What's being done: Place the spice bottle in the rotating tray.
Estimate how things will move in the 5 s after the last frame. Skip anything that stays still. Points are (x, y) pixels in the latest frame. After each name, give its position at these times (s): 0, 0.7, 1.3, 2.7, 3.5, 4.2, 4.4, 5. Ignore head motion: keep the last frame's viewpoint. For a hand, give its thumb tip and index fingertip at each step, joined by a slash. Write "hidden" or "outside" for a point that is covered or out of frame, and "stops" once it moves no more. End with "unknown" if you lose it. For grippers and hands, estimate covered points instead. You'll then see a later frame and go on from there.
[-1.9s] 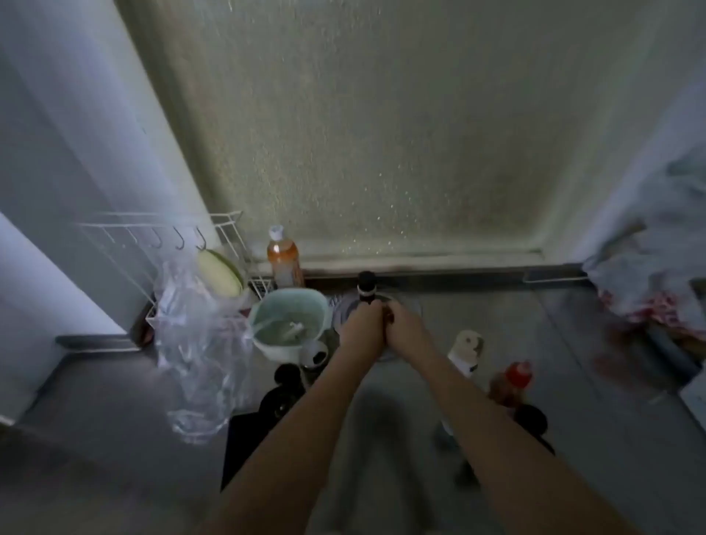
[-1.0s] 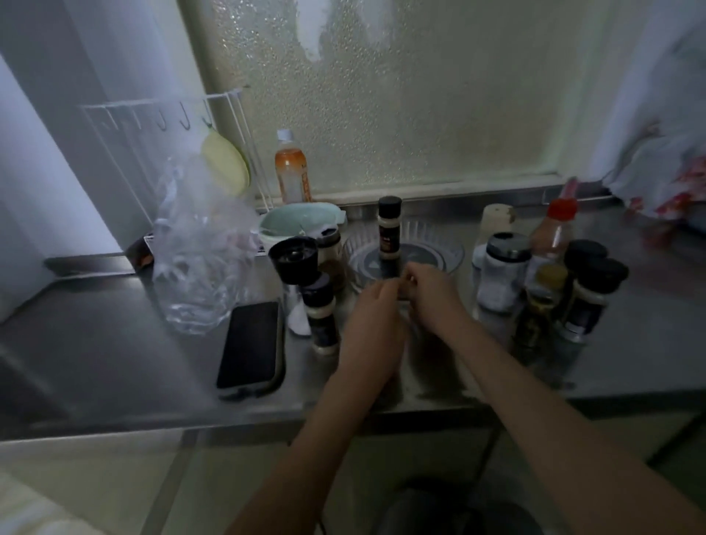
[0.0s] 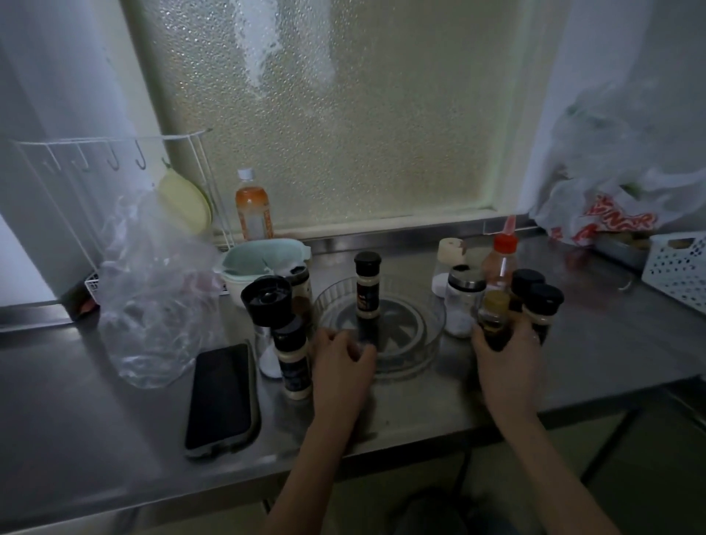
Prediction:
small yellow-capped bottle: (493, 318) (349, 269) stops
black-capped spice bottle: (539, 310) (539, 310) (549, 320) (340, 302) stops
steel-lidded glass jar of white seasoning: (462, 301) (462, 301) (462, 301) (462, 294) (445, 290) (373, 306) stops
black-capped spice bottle: (524, 287) (524, 287) (524, 287) (524, 287) (524, 287) (524, 287) (516, 303) (426, 291)
left hand: (366, 345)/(352, 361) (362, 342)/(359, 347) (386, 353)/(372, 373) (406, 369)/(391, 366) (397, 366)/(383, 362) (408, 365)/(391, 361) (409, 372)/(401, 359) (401, 365)/(397, 359)
right hand: (477, 321)/(497, 313) (424, 297)/(436, 282) (525, 311)/(551, 301) (454, 311)/(451, 296) (428, 285)/(456, 245) (528, 279)/(564, 259) (510, 295)/(543, 278) (416, 287)/(437, 263)

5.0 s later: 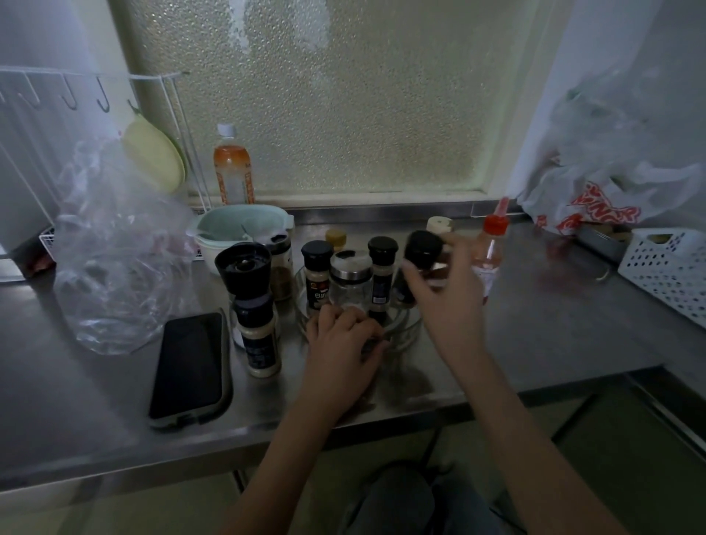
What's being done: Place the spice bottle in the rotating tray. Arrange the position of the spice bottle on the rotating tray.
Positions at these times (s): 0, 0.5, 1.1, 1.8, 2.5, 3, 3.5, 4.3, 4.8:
clear round rotating tray: (362, 309) (374, 309) (393, 306) (392, 308) (390, 303) (390, 307) (391, 309) (394, 308) (403, 310)
black-capped spice bottle: (415, 267) (402, 297) (436, 242) stops
red-nozzle sauce bottle: (488, 254) (488, 254) (484, 244) (444, 277) (367, 263) stops
beige-capped salt shaker: (439, 228) (439, 228) (439, 228) (439, 228) (437, 235) (461, 228) (445, 266) (444, 324) (444, 324)
black-capped bottle of pale spice: (258, 336) (258, 336) (258, 336) (258, 336) (258, 336) (258, 336) (258, 336) (257, 323) (374, 272)
left hand: (381, 342)/(378, 336) (397, 351)/(377, 348) (395, 345)/(389, 339) (379, 325)/(360, 335) (351, 331)/(340, 313) (339, 320)/(336, 289) (358, 327)/(342, 310) (288, 320)/(225, 307) (386, 276)/(365, 248)
right hand: (403, 263)/(427, 240) (387, 286)/(407, 262) (459, 256)/(494, 234) (419, 284)/(448, 249) (437, 255)/(463, 232) (438, 240)/(461, 229) (424, 275)/(447, 256) (443, 335)/(444, 330) (407, 353)/(409, 334)

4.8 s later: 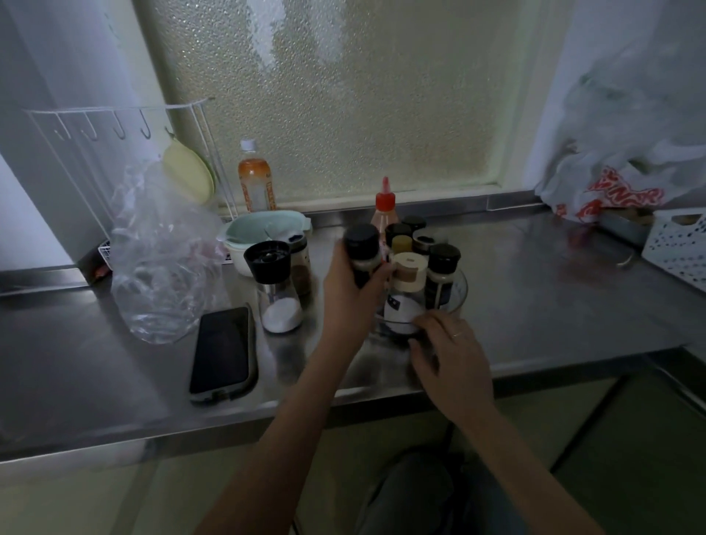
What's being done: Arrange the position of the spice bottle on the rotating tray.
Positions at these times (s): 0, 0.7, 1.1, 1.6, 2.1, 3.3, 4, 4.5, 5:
black-capped bottle of pale spice: (364, 256) (413, 281) stops
glass salt grinder with wide black top: (275, 287) (270, 272) (277, 281) (330, 250) (383, 265) (431, 217) stops
black-capped bottle of red spice: hidden hidden (264, 261) (264, 261) (264, 261) (267, 261) (366, 273) (350, 229) (350, 229)
steel-lidded glass jar of brown spice: (298, 265) (298, 265) (298, 265) (298, 265) (298, 265) (298, 265) (298, 265) (293, 249) (294, 245)
left hand: (388, 266)/(368, 241) (292, 284)/(245, 264) (302, 285)/(266, 272) (366, 263)/(327, 240) (404, 268)/(377, 244) (278, 273)/(257, 261) (377, 283)/(358, 263) (311, 257)/(271, 240) (313, 258)/(281, 252)
right hand: (413, 337)/(416, 321) (473, 323)/(464, 289) (448, 339)/(438, 318) (431, 344)/(418, 319) (421, 349)/(407, 316) (451, 341)/(436, 306) (417, 349)/(401, 313) (461, 341)/(450, 312) (440, 342)/(424, 319)

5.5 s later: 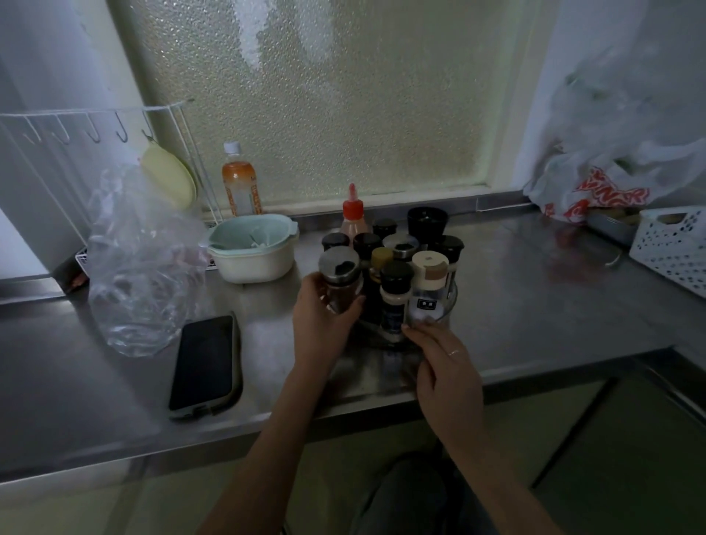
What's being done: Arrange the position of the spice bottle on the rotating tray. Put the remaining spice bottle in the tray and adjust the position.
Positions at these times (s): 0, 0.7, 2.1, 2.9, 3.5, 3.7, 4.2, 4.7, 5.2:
steel-lidded glass jar of white seasoning: (400, 246) (400, 246) (373, 226) (331, 235) stops
red-nozzle sauce bottle: (353, 217) (353, 217) (353, 217) (353, 217) (353, 217) (353, 217) (353, 217) (392, 215) (421, 214)
beige-capped salt shaker: (428, 288) (428, 288) (428, 288) (428, 288) (428, 288) (428, 288) (328, 267) (326, 255) (326, 255)
black-capped bottle of pale spice: (394, 300) (388, 292) (291, 299) (278, 296) (297, 302) (302, 300) (300, 299) (281, 288) (342, 268)
steel-lidded glass jar of brown spice: (341, 278) (359, 220) stops
left hand: (362, 299)/(333, 275) (396, 305)/(369, 286) (335, 290)/(310, 280) (337, 293)/(320, 288) (336, 302)/(322, 306) (338, 301)/(323, 309) (348, 308)/(323, 310) (335, 296)/(316, 299) (361, 291)/(342, 271)
right hand: (429, 353)/(411, 326) (444, 293)/(436, 270) (372, 193)/(379, 167) (461, 260)/(456, 272) (372, 337)/(367, 321) (354, 291)/(347, 271) (337, 278)/(322, 252) (385, 205)/(384, 192) (423, 228)/(432, 207)

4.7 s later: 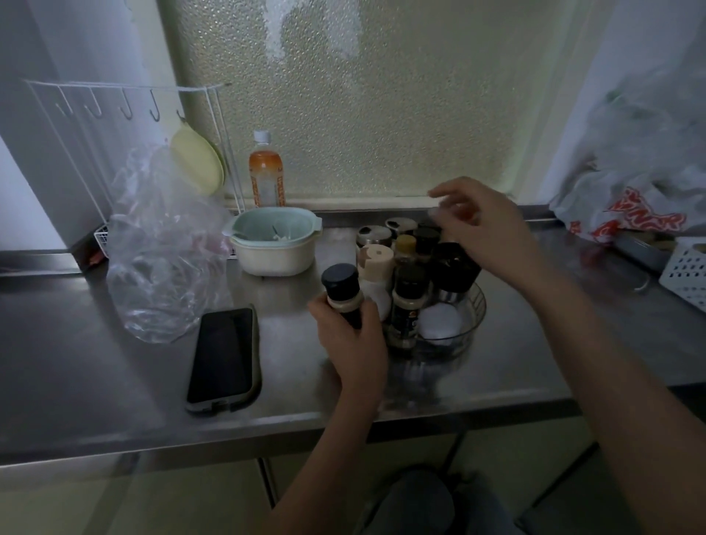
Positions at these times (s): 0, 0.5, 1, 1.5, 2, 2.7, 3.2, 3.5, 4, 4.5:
black-capped spice bottle: hidden hidden hidden hidden hidden (450, 233) (441, 321) stops
red-nozzle sauce bottle: (440, 220) (463, 223) (492, 185) (443, 193) (333, 248) (339, 255) (342, 262) stops
black-capped bottle of pale spice: (344, 295) (380, 281) (378, 279) (384, 269) (352, 307) (368, 310) stops
glass salt grinder with wide black top: (447, 292) (447, 292) (447, 292) (447, 292) (447, 292) (447, 292) (447, 292) (436, 293) (516, 191) (474, 239)
left hand: (365, 300)/(345, 301) (391, 297)/(372, 274) (400, 288)/(388, 278) (401, 247)/(426, 243) (380, 297)/(365, 282) (393, 309)/(375, 285) (392, 309)/(373, 289) (390, 311)/(371, 288) (389, 306)/(376, 296) (389, 309)/(373, 293)
right hand: (428, 211)/(427, 196) (458, 237)/(466, 216) (480, 166)/(494, 153) (410, 136)/(421, 160) (418, 219)/(420, 206) (431, 225)/(438, 228) (444, 216)/(438, 231) (419, 290)/(431, 245) (500, 173)/(535, 136) (453, 243)/(477, 214)

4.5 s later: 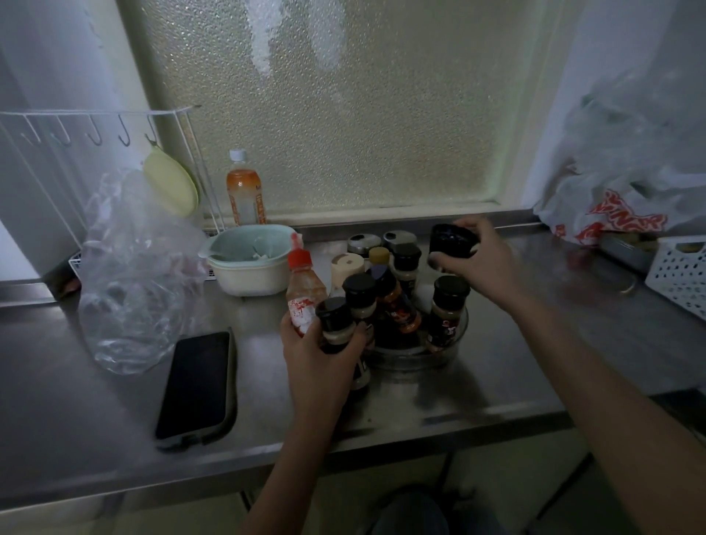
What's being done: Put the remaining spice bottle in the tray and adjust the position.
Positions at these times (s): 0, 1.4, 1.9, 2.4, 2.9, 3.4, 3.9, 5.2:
small yellow-capped bottle: (379, 257) (379, 257) (379, 257) (379, 257) (378, 267) (469, 286) (451, 294) (457, 278)
glass salt grinder with wide black top: (450, 252) (446, 280) (437, 271) (433, 287) (433, 279) stops
black-capped bottle of red spice: (395, 300) (395, 300) (395, 300) (395, 300) (395, 300) (395, 300) (395, 300) (379, 272)
right hand: (431, 255)/(455, 225) (426, 309)/(449, 284) (414, 297)/(437, 274) (415, 256)/(411, 228) (374, 264)/(377, 259) (471, 240)/(481, 241) (450, 265)/(456, 247) (388, 294)/(396, 291)

